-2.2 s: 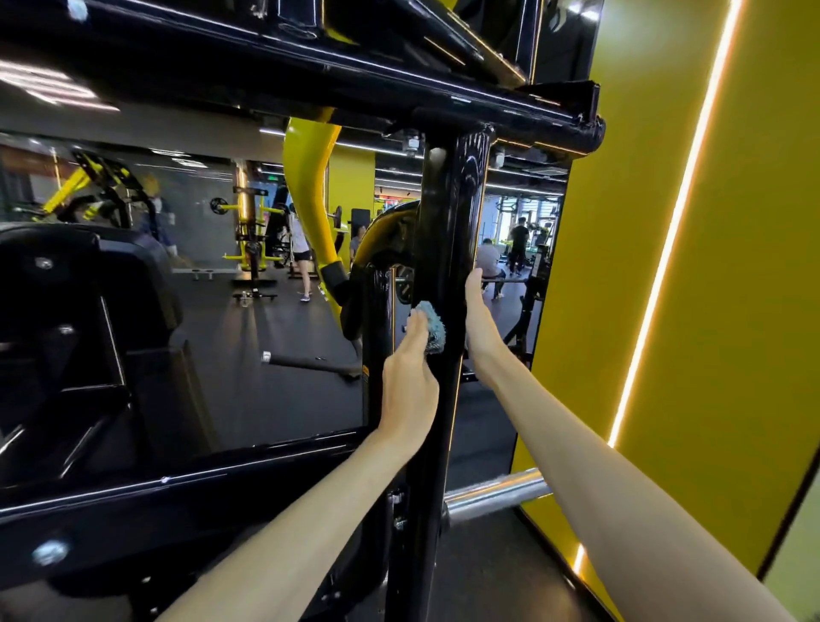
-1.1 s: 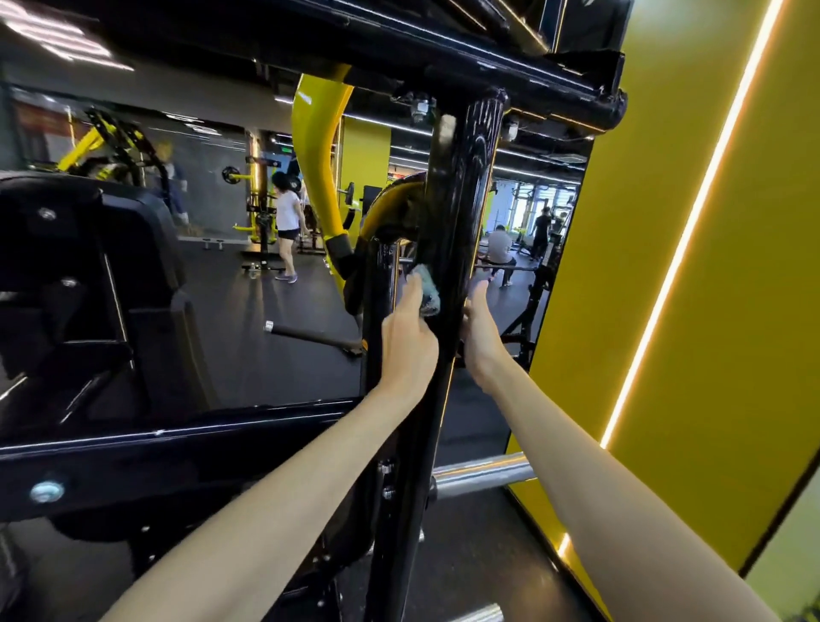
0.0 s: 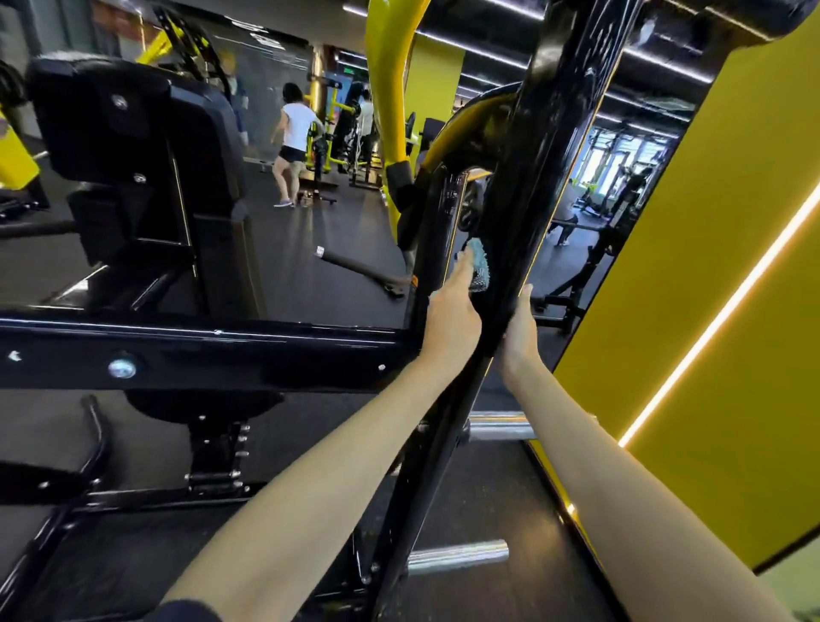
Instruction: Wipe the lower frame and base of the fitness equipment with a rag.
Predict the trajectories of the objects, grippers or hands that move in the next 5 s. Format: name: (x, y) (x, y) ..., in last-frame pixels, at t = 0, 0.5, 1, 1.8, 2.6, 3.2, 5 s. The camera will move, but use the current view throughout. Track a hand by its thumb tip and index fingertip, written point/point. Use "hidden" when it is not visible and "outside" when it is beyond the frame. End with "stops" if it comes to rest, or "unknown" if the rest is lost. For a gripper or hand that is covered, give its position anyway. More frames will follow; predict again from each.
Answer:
teal cleaning rag: (477, 265) (486, 303) (457, 392) (433, 477) (417, 446) (421, 449) (421, 478)
left hand: (463, 296)/(466, 244) (506, 326)/(509, 288) (457, 417)/(485, 391) (437, 498)/(445, 458) (412, 477)/(407, 437) (413, 480)/(411, 442) (426, 498)/(405, 465)
right hand: (522, 285)/(480, 286) (518, 332)/(468, 350) (489, 393)/(468, 409) (458, 477)/(445, 477) (440, 458)/(423, 457) (439, 459)/(425, 455) (425, 506)/(426, 478)

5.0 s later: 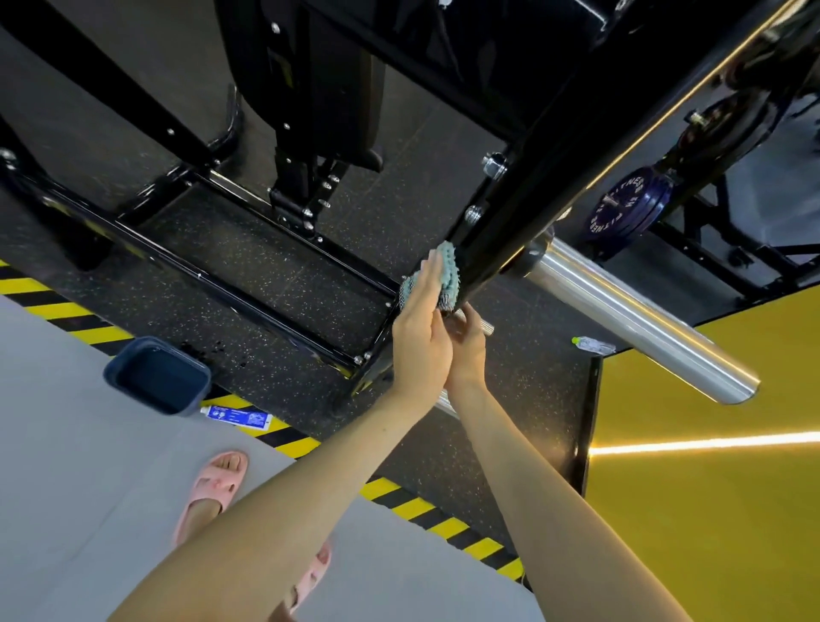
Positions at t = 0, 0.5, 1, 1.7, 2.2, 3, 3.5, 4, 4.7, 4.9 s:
teal cleaning rag: (436, 280) (437, 301) (428, 302) (464, 270) (425, 317) (415, 289) (423, 282) (430, 294) (416, 290) (427, 278)
left hand: (427, 306)/(425, 251) (424, 331)/(462, 307) (437, 336)/(461, 328) (451, 278)/(490, 271) (409, 318)/(435, 318) (398, 306)/(421, 286) (400, 293)/(424, 270) (407, 302)/(425, 277) (395, 300)/(417, 275) (405, 286)/(429, 259)
right hand: (430, 323)/(453, 300) (450, 357)/(451, 331) (444, 307)/(417, 300) (464, 282)/(445, 257) (440, 318)/(420, 307) (418, 315)/(446, 284) (411, 307)/(441, 287) (401, 315)/(438, 292) (402, 323)/(447, 283) (401, 326)/(445, 281)

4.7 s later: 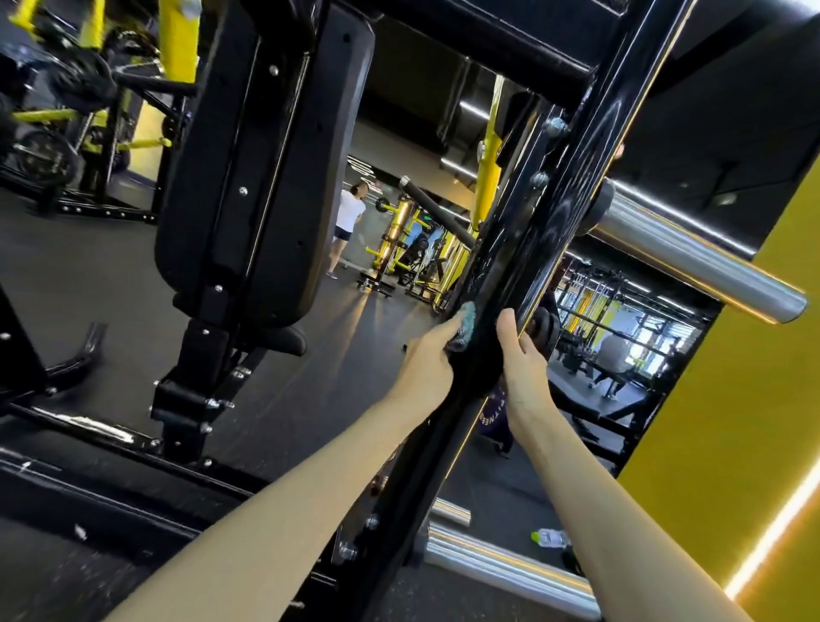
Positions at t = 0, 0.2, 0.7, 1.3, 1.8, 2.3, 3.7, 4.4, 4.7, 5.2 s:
teal cleaning rag: (464, 326) (483, 293) (489, 319) (436, 391) (409, 448) (432, 411) (428, 430) (421, 451) (463, 382) (427, 467)
left hand: (438, 351)/(461, 309) (456, 314)/(480, 273) (490, 349)/(511, 305) (420, 421)/(436, 382) (395, 459)/(421, 439) (411, 428)/(430, 396) (407, 451)/(420, 414) (412, 478)/(416, 420) (457, 409)/(488, 372) (418, 483)/(433, 439)
right hand: (502, 303)/(492, 314) (502, 307)/(491, 311) (540, 348)/(489, 344) (472, 408)/(443, 401) (461, 417)/(447, 401) (459, 419)/(438, 406) (463, 419)/(433, 410) (456, 420)/(457, 412) (487, 443)/(443, 450) (455, 478)/(423, 482)

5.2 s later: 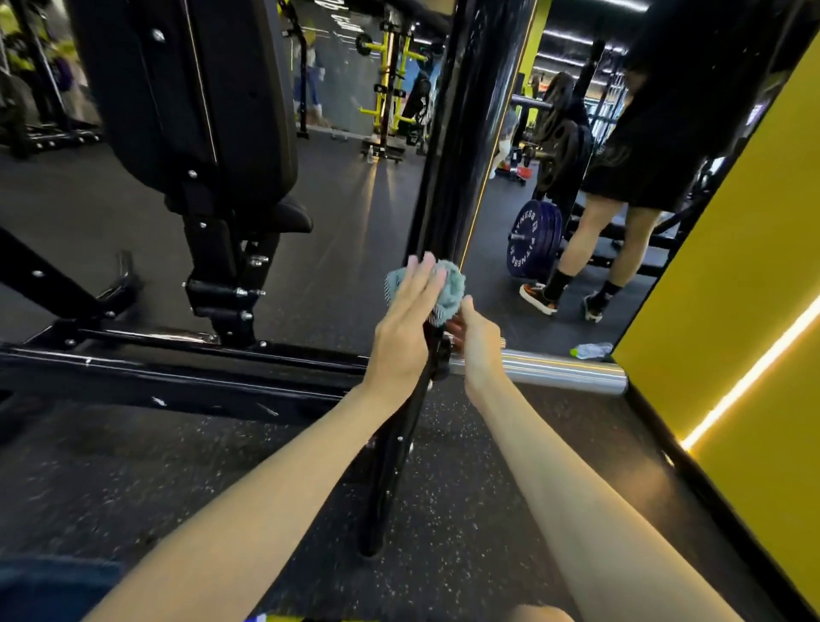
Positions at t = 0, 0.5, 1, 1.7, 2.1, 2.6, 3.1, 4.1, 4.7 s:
teal cleaning rag: (428, 290) (407, 277) (397, 362) (398, 447) (399, 459) (404, 436) (394, 469) (401, 461) (397, 472)
left hand: (422, 306)/(429, 261) (386, 301)/(403, 272) (399, 390)/(395, 341) (414, 462)/(409, 431) (387, 454)/(393, 442) (395, 438)/(395, 425) (385, 461)/(391, 454) (393, 457)/(398, 451) (385, 470)/(398, 461)
right hand: (464, 298)/(433, 308) (445, 306)/(417, 325) (449, 316)/(437, 362) (424, 443)/(412, 440) (407, 434)/(398, 426) (407, 446)/(400, 430) (407, 445)/(400, 427) (409, 449)/(401, 428) (415, 446)/(405, 435)

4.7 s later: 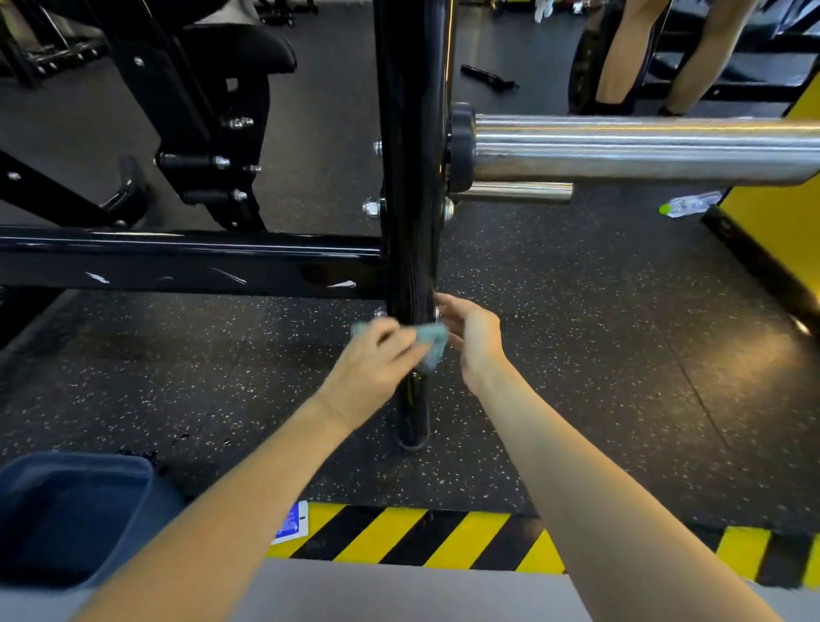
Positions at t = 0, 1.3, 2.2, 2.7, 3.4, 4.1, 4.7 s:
teal cleaning rag: (420, 342) (375, 422) (371, 351) (417, 327) (417, 328) (414, 351) (421, 374)
left hand: (403, 342)/(420, 329) (357, 416)/(372, 400) (368, 352)/(355, 346) (417, 336)/(419, 325) (420, 336)/(418, 331) (416, 350)/(416, 348) (423, 383)/(425, 373)
right hand: (446, 311)/(431, 299) (390, 440)/(378, 424) (453, 356)/(444, 353) (447, 360)/(431, 348) (453, 368)/(429, 349) (443, 368)/(427, 344) (454, 371)/(442, 349)

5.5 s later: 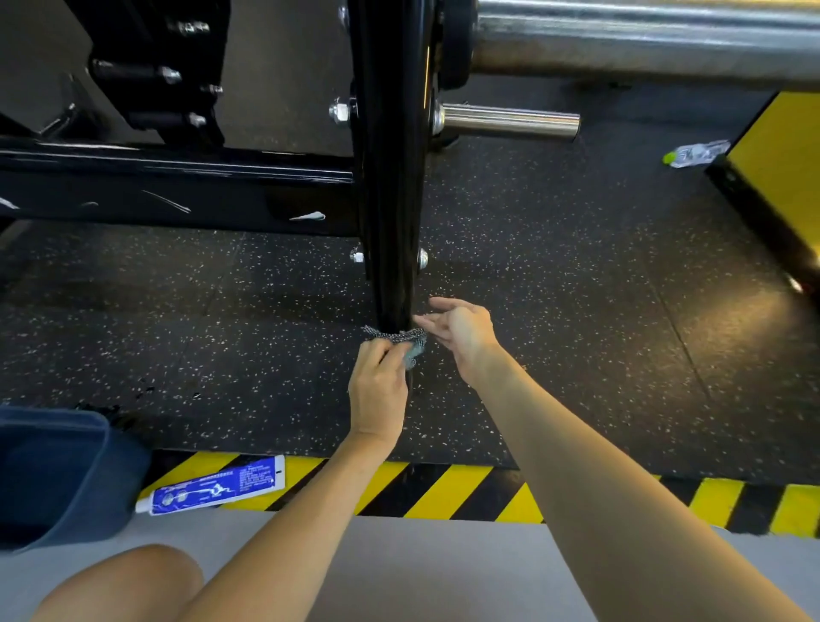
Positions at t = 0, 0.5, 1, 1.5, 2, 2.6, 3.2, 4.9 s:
teal cleaning rag: (401, 344) (390, 300) (402, 336) (380, 351) (368, 297) (371, 301) (386, 389) (404, 249)
left hand: (401, 357)/(403, 341) (381, 314)/(385, 300) (401, 349)/(402, 337) (370, 349)/(368, 337) (362, 334)/(360, 292) (370, 338)/(367, 301) (376, 397)/(375, 374) (387, 265)/(397, 262)
right hand: (440, 333)/(428, 306) (445, 335)/(432, 308) (434, 343)/(413, 328) (432, 326)/(417, 324) (427, 338)/(414, 323) (424, 352)/(413, 330) (417, 354)/(407, 332) (427, 322)/(417, 322)

